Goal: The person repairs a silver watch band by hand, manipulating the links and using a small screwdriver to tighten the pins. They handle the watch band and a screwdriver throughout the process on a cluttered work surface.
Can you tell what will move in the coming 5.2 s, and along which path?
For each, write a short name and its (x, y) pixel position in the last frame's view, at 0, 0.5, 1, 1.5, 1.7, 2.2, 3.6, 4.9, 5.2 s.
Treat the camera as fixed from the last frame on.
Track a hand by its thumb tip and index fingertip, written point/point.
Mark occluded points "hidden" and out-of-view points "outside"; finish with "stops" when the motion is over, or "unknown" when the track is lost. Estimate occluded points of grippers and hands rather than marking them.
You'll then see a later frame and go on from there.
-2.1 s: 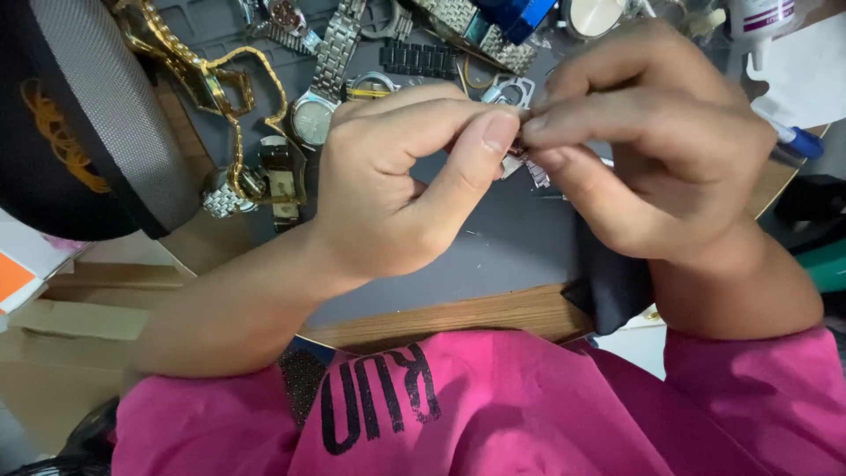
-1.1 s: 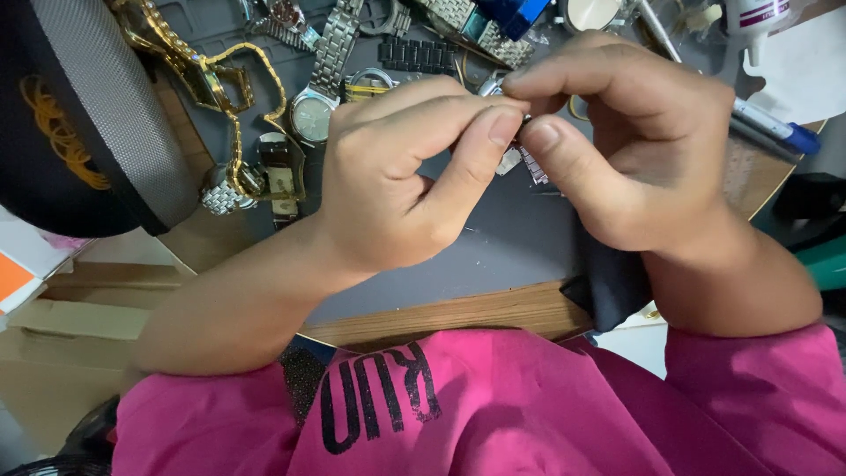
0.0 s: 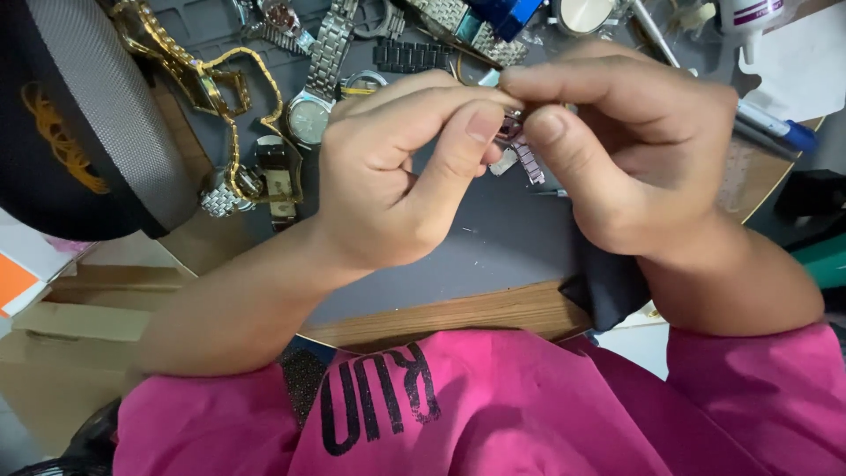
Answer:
silver watch with pink link band: (527, 160) (527, 160) (527, 160) (527, 160) (527, 160) (527, 160) hidden (505, 131) (508, 133)
short silver and pink band piece with clasp: (510, 123) (518, 123) (518, 125) (521, 125) (520, 124) (490, 97) (476, 235) hidden hidden
left hand: (488, 110)/(516, 122) (496, 120)/(518, 106) (495, 131)/(521, 109) (500, 137)/(520, 108) (497, 133)/(516, 111) (500, 118)/(505, 113) (482, 262)/(475, 261) (476, 146)/(523, 66) (483, 150)/(529, 67)
right hand: (538, 116)/(516, 77) (527, 124)/(531, 79) (528, 124)/(530, 82) (530, 116)/(531, 88) (530, 116)/(531, 88) (528, 108)/(542, 64) (493, 190)/(504, 193) (534, 100)/(536, 95) (533, 101)/(536, 97)

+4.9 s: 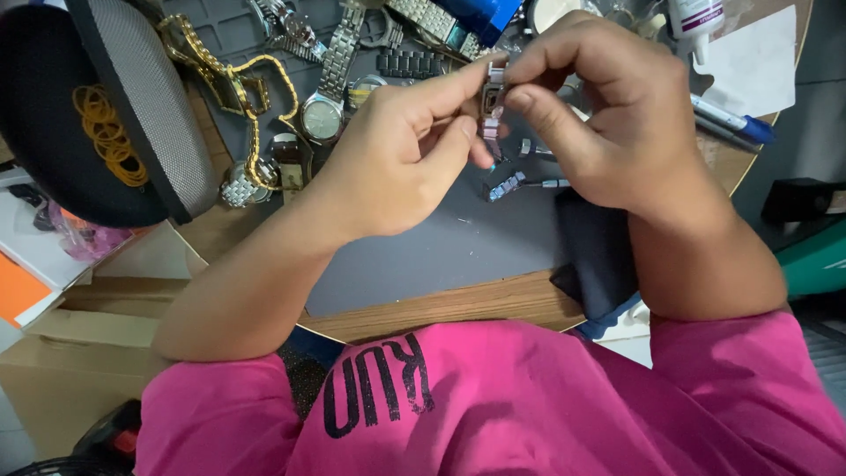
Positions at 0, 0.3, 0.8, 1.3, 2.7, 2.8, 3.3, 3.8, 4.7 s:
silver watch with pink link band: (492, 106) (494, 107) (488, 110) (491, 101) (507, 133) (508, 133) (507, 142) (513, 136) (516, 161)
left hand: (469, 124)/(505, 56) (474, 127)/(509, 55) (470, 123)/(504, 51) (486, 126)/(511, 62) (496, 137)/(494, 120) (496, 134)/(494, 123) (500, 140)/(486, 142) (504, 146)/(492, 136) (504, 163)/(497, 147)
right hand: (515, 82)/(517, 78) (514, 82)/(516, 78) (503, 79)/(506, 88) (500, 81)/(518, 84) (518, 136)/(521, 112) (518, 138)/(525, 113) (522, 152)/(521, 132) (535, 134)/(530, 125) (533, 153)/(520, 144)

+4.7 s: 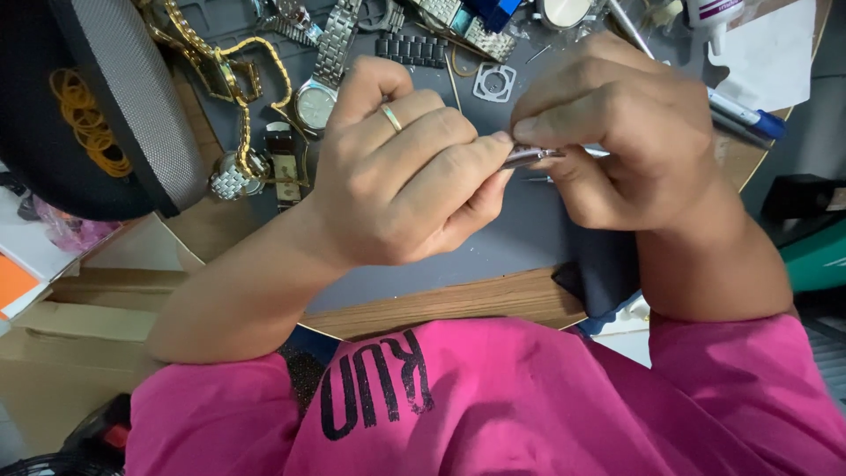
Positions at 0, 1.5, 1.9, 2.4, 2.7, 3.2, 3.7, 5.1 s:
silver watch with pink link band: (522, 156) (502, 149) (500, 159) (511, 129) (503, 124) (495, 132) (484, 134) (477, 76)
left hand: (509, 158)/(501, 140) (481, 139)/(480, 167) (488, 146)/(485, 178) (497, 133)/(462, 151) (499, 147)/(470, 159) (508, 157)/(480, 161) (486, 147)/(459, 166) (479, 88)/(460, 107)
right hand: (540, 148)/(525, 137) (523, 154)/(500, 129) (529, 146)/(505, 136) (525, 159)/(502, 107) (513, 123)/(522, 103) (507, 124)/(517, 120) (565, 49)/(543, 36) (495, 105)/(529, 96)

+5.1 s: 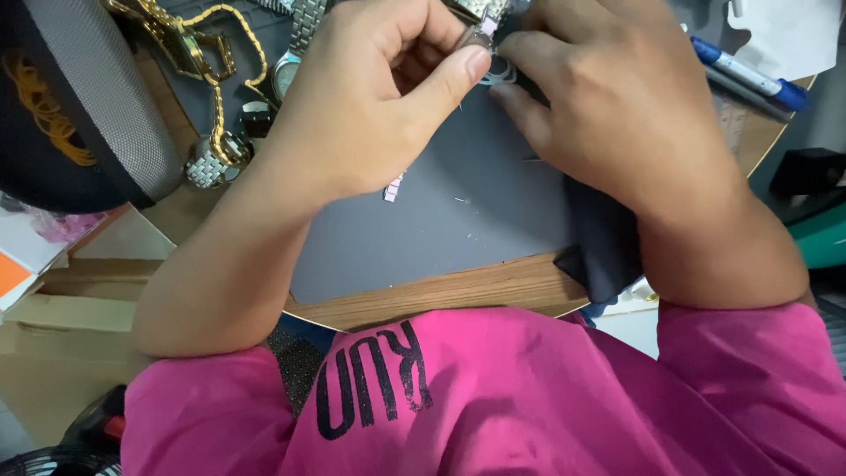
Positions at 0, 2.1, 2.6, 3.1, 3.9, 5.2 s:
silver watch with pink link band: (476, 42) (465, 33) (389, 183) (394, 179) (484, 40) (494, 73)
left hand: (478, 57)/(456, 80) (472, 47)/(466, 61) (472, 36)/(434, 76) (471, 36)/(452, 63) (485, 59)/(476, 73) (486, 82)/(471, 97)
right hand: (495, 77)/(533, 66) (540, 37)/(561, 67) (509, 61)/(539, 77) (513, 64)/(537, 70) (550, 43)/(555, 54) (540, 56)/(548, 47)

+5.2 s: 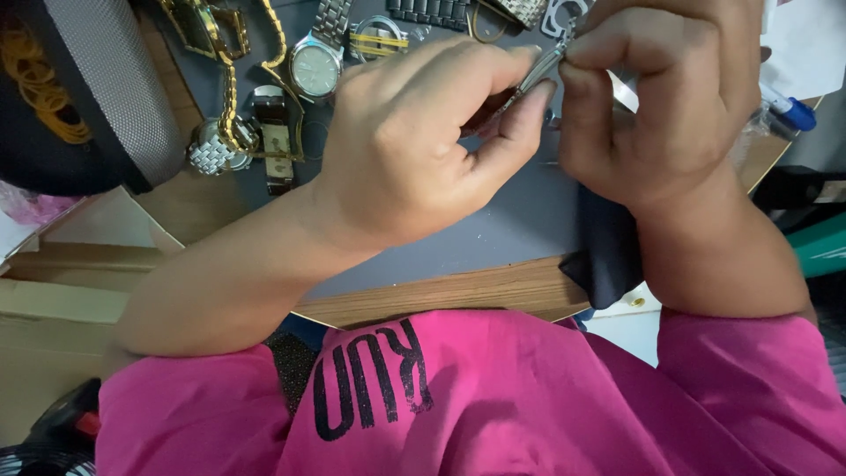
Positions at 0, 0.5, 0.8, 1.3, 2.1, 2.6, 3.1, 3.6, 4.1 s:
left hand: (532, 79)/(515, 94) (532, 83)/(517, 98) (534, 84)/(517, 95) (535, 85)/(518, 83) (540, 91)/(524, 85) (537, 89)/(520, 87) (530, 84)/(517, 95) (535, 85)/(524, 89) (535, 84)/(527, 82)
right hand: (592, 56)/(594, 47) (593, 63)/(599, 51) (596, 55)/(603, 53) (593, 61)/(604, 48) (590, 74)/(609, 64) (590, 74)/(600, 66) (587, 57)/(587, 71) (587, 69)/(604, 54) (589, 65)/(600, 71)

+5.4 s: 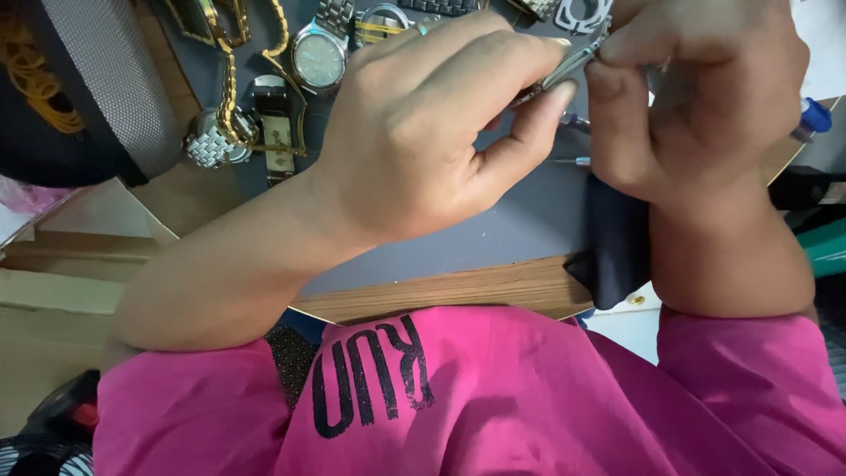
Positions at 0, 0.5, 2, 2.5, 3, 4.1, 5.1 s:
silver watch with pink link band: (566, 67) (565, 65) hidden hidden (409, 186) (408, 157) (325, 183)
left hand: (553, 75)/(551, 70) (554, 68)/(546, 66) (493, 6)/(460, 69) unknown
right hand: (608, 42)/(624, 57) (609, 49)/(627, 28) (726, 51)/(716, 81) (636, 342)/(608, 316) (460, 357)/(453, 348) (430, 322)/(415, 311) (417, 231)/(432, 229)

